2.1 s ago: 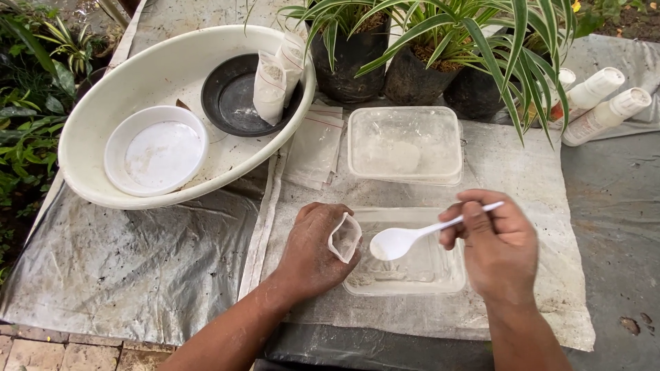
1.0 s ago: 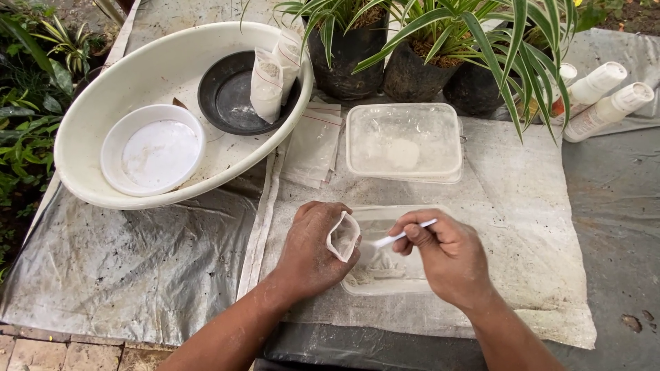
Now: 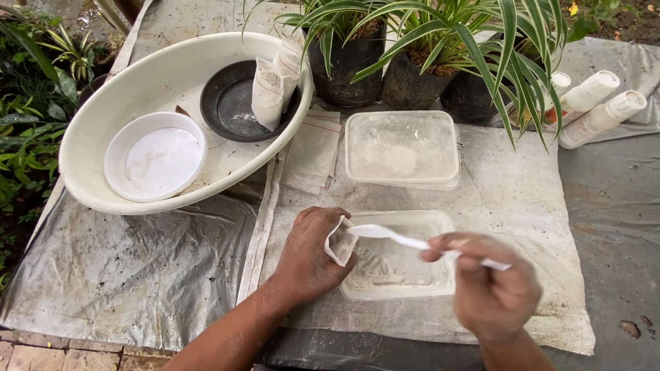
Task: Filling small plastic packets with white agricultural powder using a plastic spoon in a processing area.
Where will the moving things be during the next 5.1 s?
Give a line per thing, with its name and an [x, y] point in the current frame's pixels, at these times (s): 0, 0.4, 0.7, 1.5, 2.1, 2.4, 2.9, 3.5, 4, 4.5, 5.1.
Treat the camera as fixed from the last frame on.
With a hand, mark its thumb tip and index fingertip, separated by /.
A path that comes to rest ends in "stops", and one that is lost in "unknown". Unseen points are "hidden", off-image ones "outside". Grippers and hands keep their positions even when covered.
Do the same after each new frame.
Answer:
white plastic spoon: [412, 242] [385, 249] [383, 257] [411, 237] [419, 232] [385, 248] [387, 262] [416, 239] [375, 248] [382, 235] [386, 255]
small plastic packet of white powder: [340, 242] [340, 242] [340, 242] [340, 244] [318, 231] [338, 240] [337, 240] [336, 238] [340, 240] [335, 237] [332, 233]
left hand: [351, 252]/[349, 222] [350, 254]/[348, 222] [347, 252]/[348, 222] [353, 255]/[350, 223] [344, 231]/[336, 216] [347, 250]/[345, 213] [347, 246]/[345, 215] [349, 242]/[345, 212] [350, 247]/[349, 218] [343, 236]/[346, 216] [342, 233]/[339, 209]
right hand: [459, 263]/[456, 251] [404, 235]/[393, 237] [399, 237]/[388, 244] [464, 239]/[449, 228] [456, 234]/[446, 226] [408, 237]/[393, 240] [404, 240]/[394, 251] [455, 211]/[445, 209] [413, 266]/[403, 262] [402, 247]/[391, 240] [413, 265]/[401, 263]

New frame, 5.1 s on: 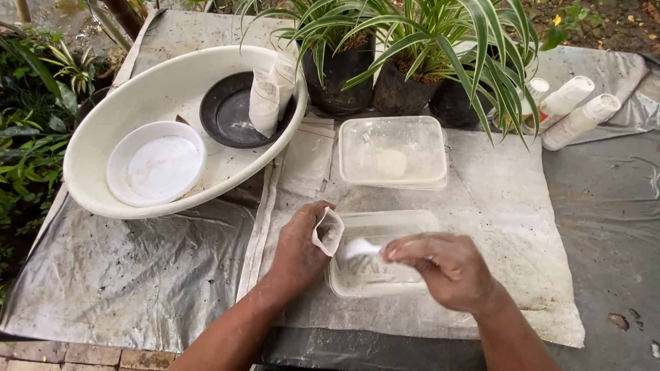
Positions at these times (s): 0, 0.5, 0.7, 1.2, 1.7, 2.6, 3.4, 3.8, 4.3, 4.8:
white plastic spoon: [377, 250] [384, 243] [379, 241] [374, 245] [381, 245] [385, 240] [370, 251] [370, 257] [391, 245] [390, 248]
right hand: [403, 259]/[391, 257] [411, 256]/[400, 251] [405, 255]/[393, 252] [399, 261]/[385, 258] [406, 265]/[395, 261] [399, 252]/[393, 246] [391, 268]/[379, 266] [390, 270]/[379, 272] [414, 257]/[404, 253] [406, 253]/[398, 247]

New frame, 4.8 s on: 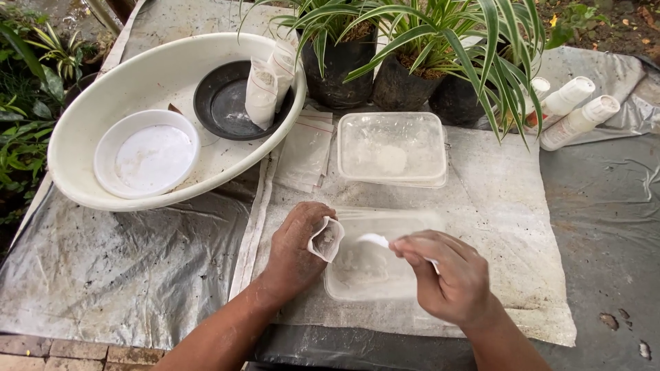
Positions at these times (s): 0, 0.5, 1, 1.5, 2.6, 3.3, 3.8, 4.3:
white plastic spoon: [390, 245] [402, 242] [397, 241] [383, 253] [384, 253] [377, 260] [408, 261] [421, 263]
right hand: [406, 251]/[398, 245] [425, 250]/[419, 245] [415, 247]/[406, 242] [403, 261]/[391, 256] [400, 266]/[390, 258] [396, 269]/[385, 265] [421, 257]/[413, 255] [421, 255]/[419, 250]

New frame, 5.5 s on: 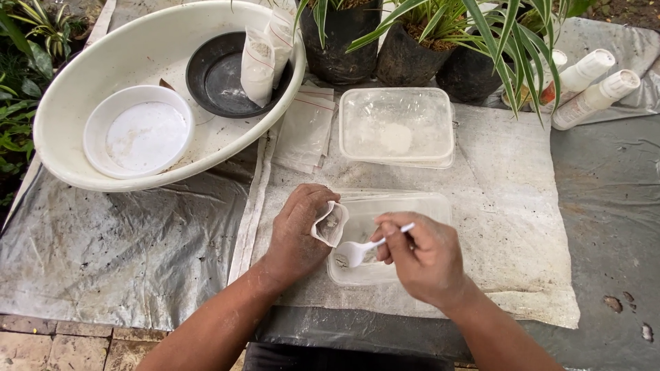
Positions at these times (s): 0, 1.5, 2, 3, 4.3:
white plastic spoon: [369, 245] [375, 239] [424, 218] [359, 239] [376, 218]
small plastic packet of white powder: [329, 225] [329, 216] [332, 214] [333, 222] [323, 205]
left hand: [338, 208]/[336, 199] [333, 204]/[331, 199] [350, 220]/[341, 196] [362, 238]/[345, 202] [345, 204]/[327, 185]
right hand: [387, 230]/[378, 226] [404, 203]/[392, 206] [474, 186]/[463, 184] [387, 266]/[382, 257] [384, 237]/[374, 232]

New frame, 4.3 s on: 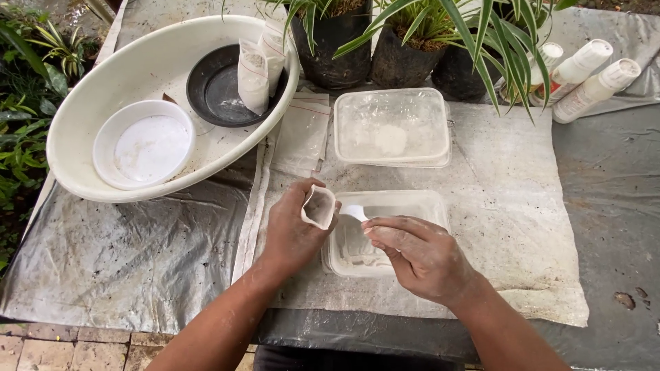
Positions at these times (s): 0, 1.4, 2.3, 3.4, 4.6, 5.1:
white plastic spoon: [365, 220] [365, 254] [378, 244] [421, 233] [355, 250] [367, 237]
left hand: [339, 207]/[322, 188] [322, 204]/[313, 201] [323, 201]/[311, 198] [318, 201]/[307, 198] [317, 205]/[317, 203] [321, 203]/[310, 201]
right hand: [374, 237]/[364, 233] [385, 250]/[371, 255] [396, 245]/[383, 244] [436, 229]/[423, 230] [367, 244]/[358, 229] [387, 220]/[377, 214]

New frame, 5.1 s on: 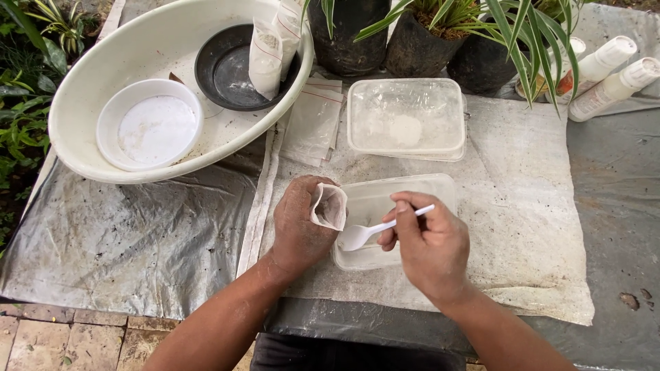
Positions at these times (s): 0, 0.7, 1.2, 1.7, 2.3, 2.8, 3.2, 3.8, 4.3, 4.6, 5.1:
white plastic spoon: [381, 228] [393, 214] [424, 206] [436, 214] [381, 225] [386, 231] [406, 236] [384, 230] [421, 211] [379, 216] [415, 214]
left hand: [333, 192]/[323, 190] [337, 196]/[329, 181] [355, 216]/[345, 183] [352, 204]/[343, 185] [345, 200]/[335, 183] [339, 201]/[335, 182] [336, 196]/[333, 186] [333, 196]/[334, 192] [340, 197]/[339, 182] [350, 206]/[340, 188] [340, 203]/[327, 185]
right hand: [402, 211]/[392, 205] [432, 186]/[418, 182] [478, 188]/[470, 178] [481, 223]/[479, 208] [391, 219]/[384, 219] [406, 207]/[394, 211] [421, 227]/[411, 223] [402, 211]/[392, 215] [466, 184]/[454, 181] [408, 238]/[399, 224] [437, 200]/[459, 180]

